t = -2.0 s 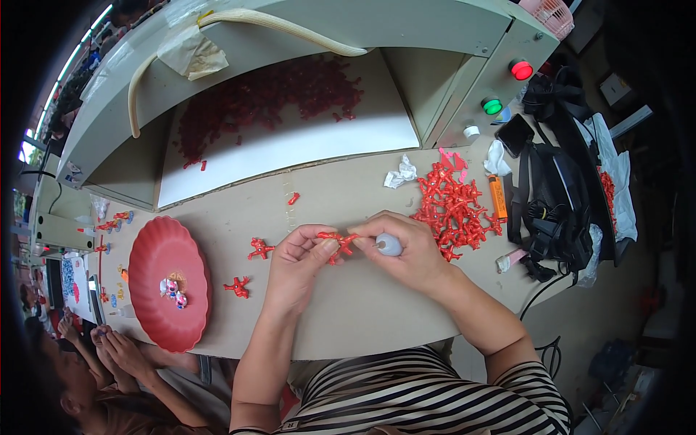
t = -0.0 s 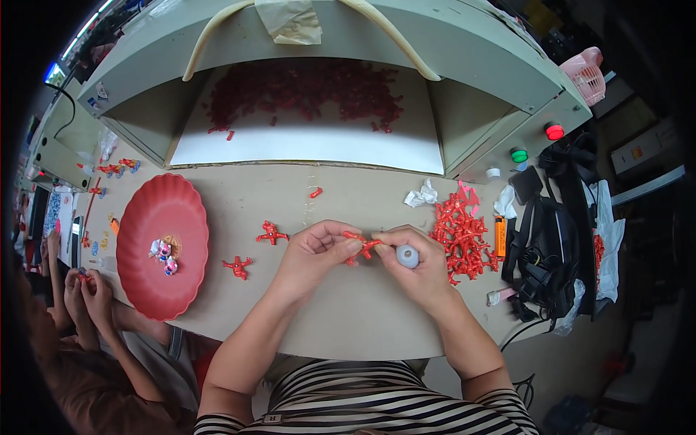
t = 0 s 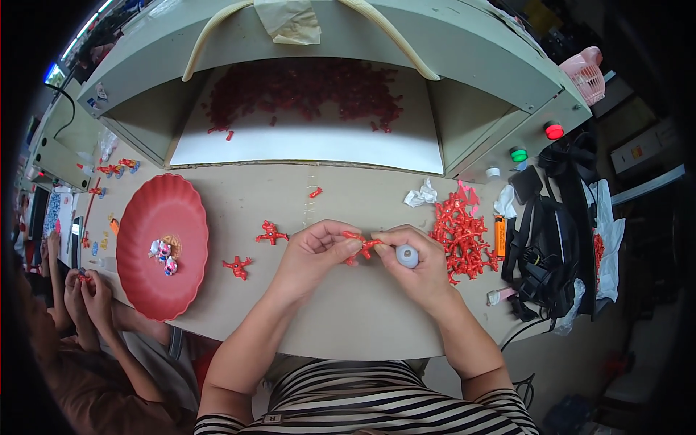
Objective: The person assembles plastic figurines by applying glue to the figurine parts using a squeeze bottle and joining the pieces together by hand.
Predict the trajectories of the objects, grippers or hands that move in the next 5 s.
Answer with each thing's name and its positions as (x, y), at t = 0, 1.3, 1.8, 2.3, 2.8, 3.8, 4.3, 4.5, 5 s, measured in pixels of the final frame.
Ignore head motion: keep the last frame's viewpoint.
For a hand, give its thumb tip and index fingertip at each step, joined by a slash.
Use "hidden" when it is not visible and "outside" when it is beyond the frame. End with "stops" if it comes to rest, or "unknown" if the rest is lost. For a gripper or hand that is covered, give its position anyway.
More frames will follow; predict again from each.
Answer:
red plastic figurine: (363, 246) (360, 246) (352, 245) (358, 234) stops
left hand: (356, 243)/(360, 235) (349, 243)/(354, 233) (337, 229)/(360, 244) (345, 235)/(359, 242) stops

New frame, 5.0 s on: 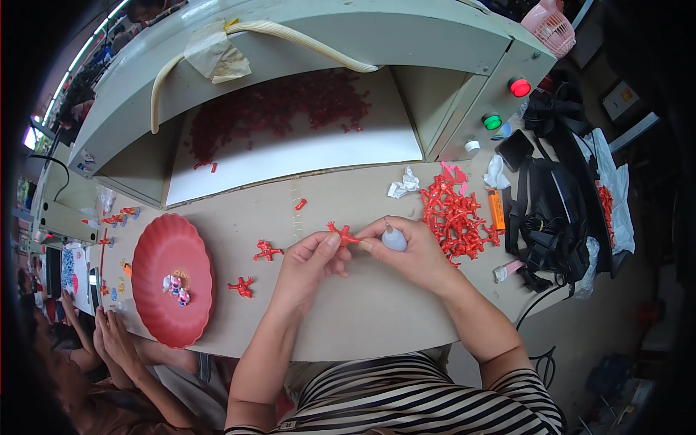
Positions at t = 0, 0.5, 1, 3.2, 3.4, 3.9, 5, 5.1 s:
glue squeeze bottle: (395, 239) (440, 208) (434, 210) (425, 218) (422, 219) (430, 214) (428, 217) (428, 222)
red plastic figurine: (344, 236) (358, 248) stops
red scalloped bowl: (173, 281) (173, 281) (173, 281) (173, 281) (170, 271) (169, 260) stops
left hand: (335, 239)/(347, 240) (355, 258)/(357, 236) (273, 299)/(251, 273) (201, 316)/(173, 290) (221, 315)/(211, 300) (230, 286)/(218, 263) (295, 140)/(291, 127) (272, 132)/(268, 121)
right hand: (370, 247)/(364, 240) (414, 203)/(408, 188) (407, 208)/(402, 193) (399, 221)/(395, 206) (396, 221)/(390, 208) (406, 212)/(400, 196) (401, 222)/(403, 190) (402, 225)/(406, 192)

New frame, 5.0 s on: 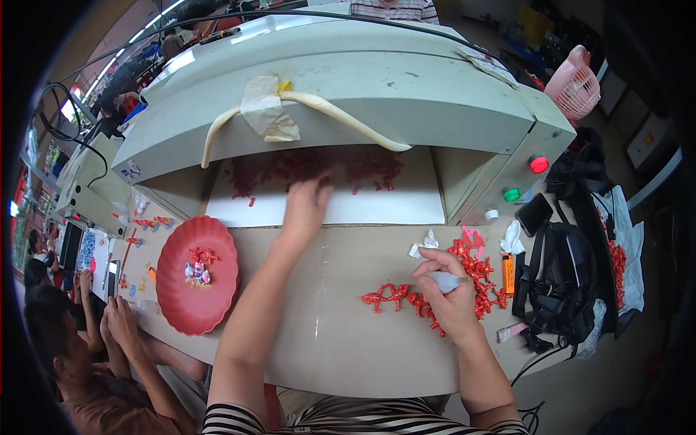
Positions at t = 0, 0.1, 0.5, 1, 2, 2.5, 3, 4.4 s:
glue squeeze bottle: (445, 282) (444, 286) (432, 275) (429, 275) (408, 290) (406, 289) (404, 288) (400, 291)
red plastic figurine: hidden hidden hidden (359, 279) (354, 291) stops
left hand: (333, 190)/(332, 177) (313, 178)/(310, 166) (310, 178)/(308, 166) (350, 276)/(360, 263) (349, 296)/(357, 280) stops
right hand: (420, 283)/(426, 255) (421, 286)/(428, 256) (415, 285)/(425, 262) (434, 275)/(429, 270) (398, 297)/(410, 285) unknown

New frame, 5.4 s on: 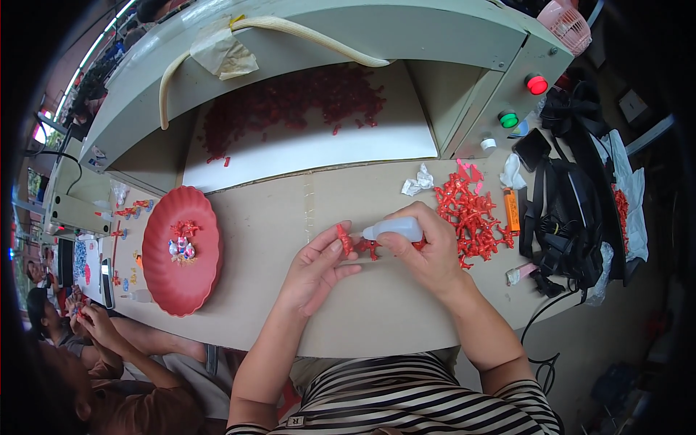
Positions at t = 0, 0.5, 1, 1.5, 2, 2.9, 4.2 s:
glue squeeze bottle: (395, 229) (398, 227) (396, 228) (368, 160) (273, 136) (410, 222) (384, 247)
red plastic figurine: (345, 239) (346, 239) (347, 237) (330, 224) (333, 232) (348, 234) (348, 236)
small red plastic limb: hidden hidden hidden hidden hidden (377, 221) (358, 236)
left hand: (339, 244)/(350, 227) (339, 243)/(349, 226) (341, 243)/(352, 225) (323, 232)/(331, 214) (325, 240)/(338, 215) (343, 242)/(345, 227) (348, 250)/(346, 236)
right hand: (382, 239)/(393, 228) (386, 235)/(398, 225) (384, 238)/(396, 226) (349, 175)/(356, 165) (275, 140)/(271, 124) (384, 228)/(381, 219) (365, 246)/(370, 236)

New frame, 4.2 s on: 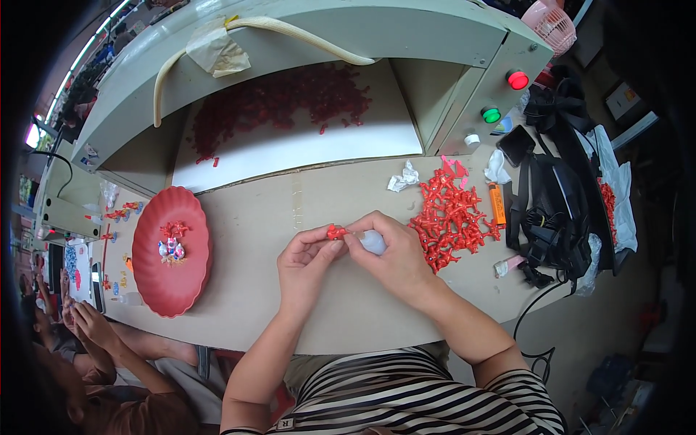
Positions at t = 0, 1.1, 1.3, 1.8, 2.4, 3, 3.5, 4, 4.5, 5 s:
glue squeeze bottle: (371, 241) (367, 246) (368, 244) (383, 231) (389, 223) (378, 241) (377, 248) (381, 243) (380, 248) (381, 237)
right hand: (353, 242)/(357, 231) (355, 250)/(350, 232) (356, 249)/(351, 231) (358, 240)/(352, 230) (366, 226)/(355, 222) (359, 239)/(353, 228) (358, 246)/(351, 233) (358, 245)/(356, 233) (357, 248)/(358, 238) (357, 240)/(353, 224)

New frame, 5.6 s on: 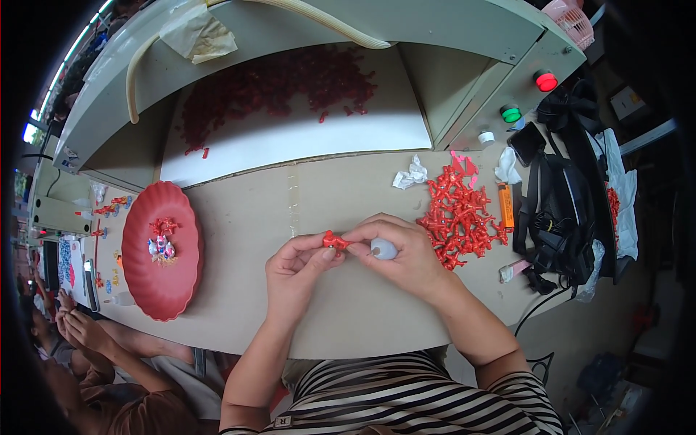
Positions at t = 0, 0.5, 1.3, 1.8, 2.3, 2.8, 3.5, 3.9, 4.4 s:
glue squeeze bottle: (383, 249) (352, 250) (341, 238) (337, 240) (338, 244) (374, 247) (394, 242) (401, 235) (400, 234)
red plastic figurine: (333, 241) (303, 239) (293, 227) (289, 229) (308, 234) (329, 240) (351, 235) (358, 231) (357, 231)
small red plastic limb: (344, 245) hidden hidden hidden hidden (341, 243) (360, 238) (369, 234) (369, 230)
left hand: (329, 252)/(329, 238) (301, 252)/(301, 241) (296, 239)/(295, 230) (293, 242)/(294, 231) (294, 245)/(294, 235) (325, 250)/(325, 238) (341, 246)/(342, 236) (350, 239)/(352, 231) (350, 239)/(352, 231)
right hand: (359, 251)/(353, 237) (341, 261)/(337, 246) (333, 252)/(332, 239) (331, 253)/(330, 242) (328, 259)/(327, 246) (357, 253)/(349, 239) (367, 243)/(363, 234) (375, 238)/(371, 231) (376, 234)/(372, 229)

